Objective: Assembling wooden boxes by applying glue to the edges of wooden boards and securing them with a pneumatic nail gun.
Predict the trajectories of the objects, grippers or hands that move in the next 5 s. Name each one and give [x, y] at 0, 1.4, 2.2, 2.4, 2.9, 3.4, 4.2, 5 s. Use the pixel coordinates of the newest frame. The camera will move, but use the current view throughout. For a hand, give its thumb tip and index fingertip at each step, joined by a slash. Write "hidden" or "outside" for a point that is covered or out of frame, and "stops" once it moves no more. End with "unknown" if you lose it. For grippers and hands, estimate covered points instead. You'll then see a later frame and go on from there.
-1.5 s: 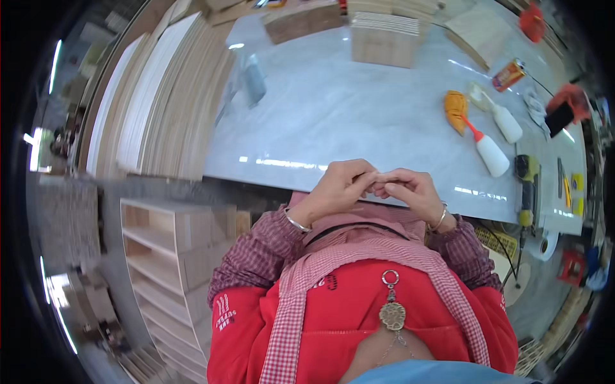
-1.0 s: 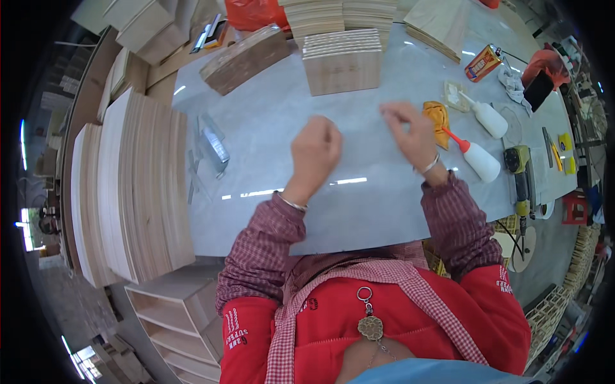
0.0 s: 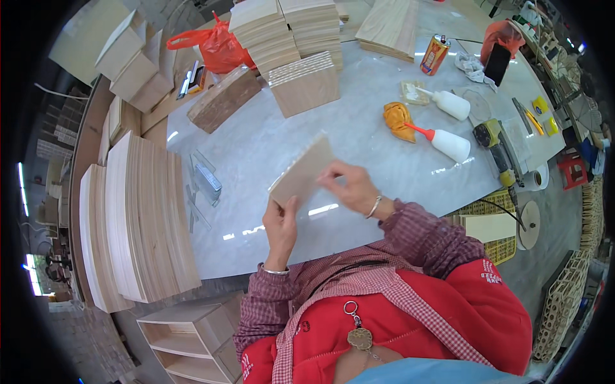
small rectangular wooden board: [302, 174] [350, 187] [350, 193] [349, 196] [343, 209] [294, 214] [300, 209] [290, 207]
long two-tone wooden panel: [87, 230] [87, 230] [63, 232] [54, 204] [220, 146] [230, 154] [240, 146] [247, 157]
left hand: [297, 206]/[287, 191] [133, 278]/[114, 278] [66, 291]/[65, 296] [69, 287]/[69, 283] [210, 229]/[209, 224] [235, 225]/[233, 212] [243, 221]/[240, 209] [243, 217]/[240, 208]
right hand: [323, 183]/[326, 183] [383, 182]/[380, 176] [383, 193]/[378, 183] [382, 196]/[376, 186] [373, 204]/[370, 197] [333, 196]/[326, 188] [332, 195]/[325, 188] [320, 188]/[315, 181]

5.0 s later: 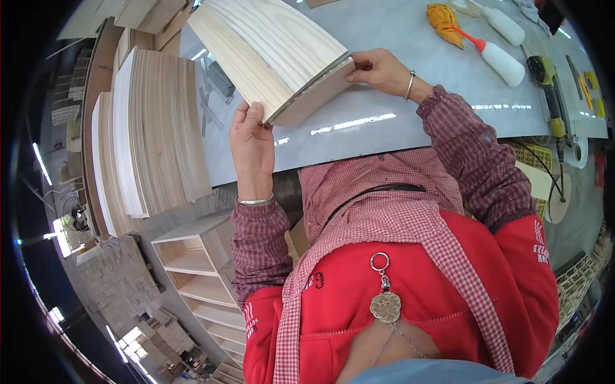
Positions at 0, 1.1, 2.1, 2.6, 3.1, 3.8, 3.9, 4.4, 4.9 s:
long two-tone wooden panel: [266, 48] [272, 49] [266, 44] [274, 51] [274, 48] stops
left hand: [256, 106]/[254, 97] [260, 110]/[259, 99] [279, 120]/[269, 110] [276, 119]/[266, 108] [283, 109]/[267, 92] stops
right hand: [351, 78]/[345, 71] [351, 81]/[342, 73] [357, 62]/[347, 55] [351, 62]/[341, 56] [347, 64]/[337, 57] [353, 65]/[349, 56] [352, 65]/[348, 57] [352, 63]/[349, 56] [351, 63]/[340, 57]

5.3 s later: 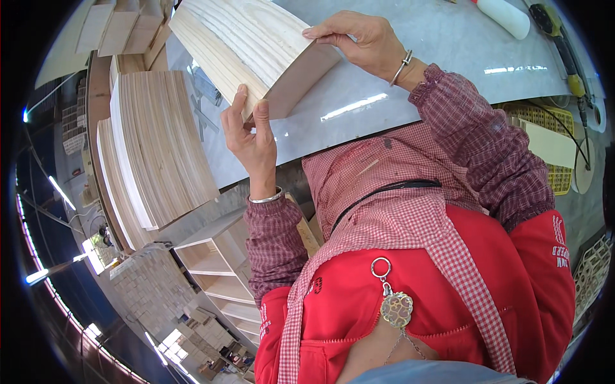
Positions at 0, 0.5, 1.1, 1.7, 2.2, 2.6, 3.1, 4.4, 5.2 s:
small rectangular wooden board: [301, 78] [320, 66] [308, 74] [304, 77] [305, 76] [307, 75] [321, 64] stops
left hand: [263, 102]/[245, 91] [303, 57]/[304, 41] [282, 79]/[257, 67] [276, 87]/[242, 80] [280, 91]/[249, 81] [274, 91]/[253, 78] [300, 58]/[292, 42] unknown

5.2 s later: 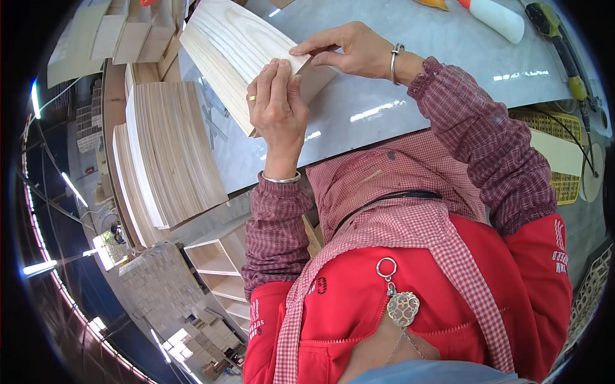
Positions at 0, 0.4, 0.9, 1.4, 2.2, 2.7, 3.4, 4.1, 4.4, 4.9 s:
small rectangular wooden board: [316, 82] [312, 82] [297, 91] [314, 81] [318, 74] [314, 77] [308, 82] [307, 87] [307, 88] [294, 99]
long two-tone wooden panel: [237, 54] [238, 46] [238, 36] [237, 60] [242, 64] [243, 64] [244, 64] [241, 69] [241, 70] [246, 77]
yellow pneumatic nail gun: [554, 37] [554, 37] [554, 37] [553, 40] [325, 58] [303, 61] [310, 56] [266, 96] [260, 98] [274, 89]
left hand: [294, 75]/[289, 62] [287, 81]/[282, 64] [272, 86]/[270, 70] [294, 79]/[287, 63] [305, 65]/[295, 53] unknown
right hand: [321, 61]/[301, 51] [391, 42]/[378, 24] [580, 138]/[588, 128] unknown

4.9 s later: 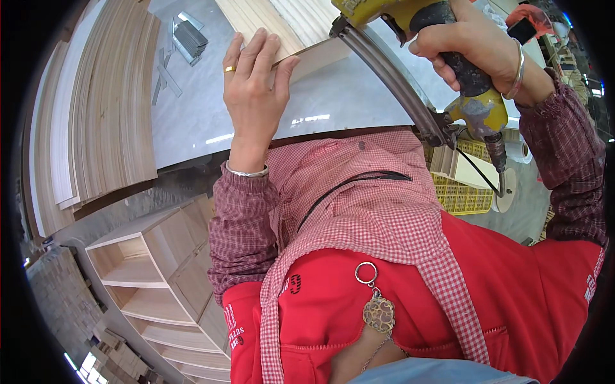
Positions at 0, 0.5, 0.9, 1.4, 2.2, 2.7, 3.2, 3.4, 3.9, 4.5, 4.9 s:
small rectangular wooden board: [318, 59] [313, 61] [313, 61] [311, 62] [312, 62] [307, 64] [299, 67] [298, 68] [299, 67] [316, 60] [304, 65]
long two-tone wooden panel: [279, 15] [281, 22] [280, 22] [281, 21] [280, 18] [286, 25] [278, 20] [276, 21] [277, 18] [288, 9] outside
yellow pneumatic nail gun: [430, 31] [428, 34] [428, 34] [415, 36] [394, 28] [396, 27] [364, 26] [356, 27] [364, 23] [493, 45] [515, 93]
left hand: [289, 58]/[279, 39] [289, 62]/[272, 38] [289, 64]/[275, 40] [290, 64]/[276, 40] [294, 62]/[280, 38] [276, 69]/[269, 45] [281, 68]/[277, 43] [283, 67]/[277, 42] [266, 70]/[279, 40] [249, 85]/[268, 50] [224, 37]/[237, 19]
right hand: [414, 55]/[423, 57] [415, 59]/[420, 59] [416, 62]/[418, 60] [403, 64]/[404, 59] [387, 61]/[395, 62] [387, 54]/[395, 59] [360, 62]/[378, 66] [352, 65]/[376, 69] [358, 61]/[376, 65] [490, 71]/[489, 71] [512, 107]/[519, 100]

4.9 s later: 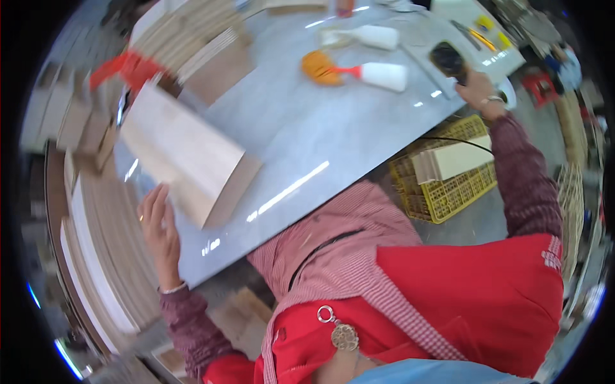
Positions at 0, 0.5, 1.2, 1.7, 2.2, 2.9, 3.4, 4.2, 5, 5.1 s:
small rectangular wooden board: [234, 193] [234, 193] [192, 134] [176, 107] [171, 98] [171, 98] hidden hidden hidden hidden
long two-tone wooden panel: [180, 149] [180, 149] [167, 230] [196, 185] [193, 173] [193, 173] [193, 173] [199, 161] [204, 169] [204, 169]
small rectangular wooden board: [220, 74] [220, 74] [220, 74] [223, 75] [224, 83] [269, 155] [305, 144] [301, 178] [253, 205] [253, 204]
left hand: [170, 206]/[169, 188] [206, 131]/[204, 117] [124, 194]/[127, 214] [141, 172]/[152, 173] [169, 171]/[151, 165] [250, 189]/[249, 179] [210, 228]/[199, 220] [193, 210]/[194, 203] [187, 208]/[188, 202] [188, 208]/[188, 202]
right hand: [459, 85]/[463, 70] [451, 75]/[459, 56] [257, 68]/[263, 45] [246, 70]/[258, 53] [251, 90]/[262, 82] [311, 133]/[314, 129] [343, 144]/[344, 142] [336, 159]/[335, 152] [283, 175]/[277, 172] [283, 175]/[278, 171]

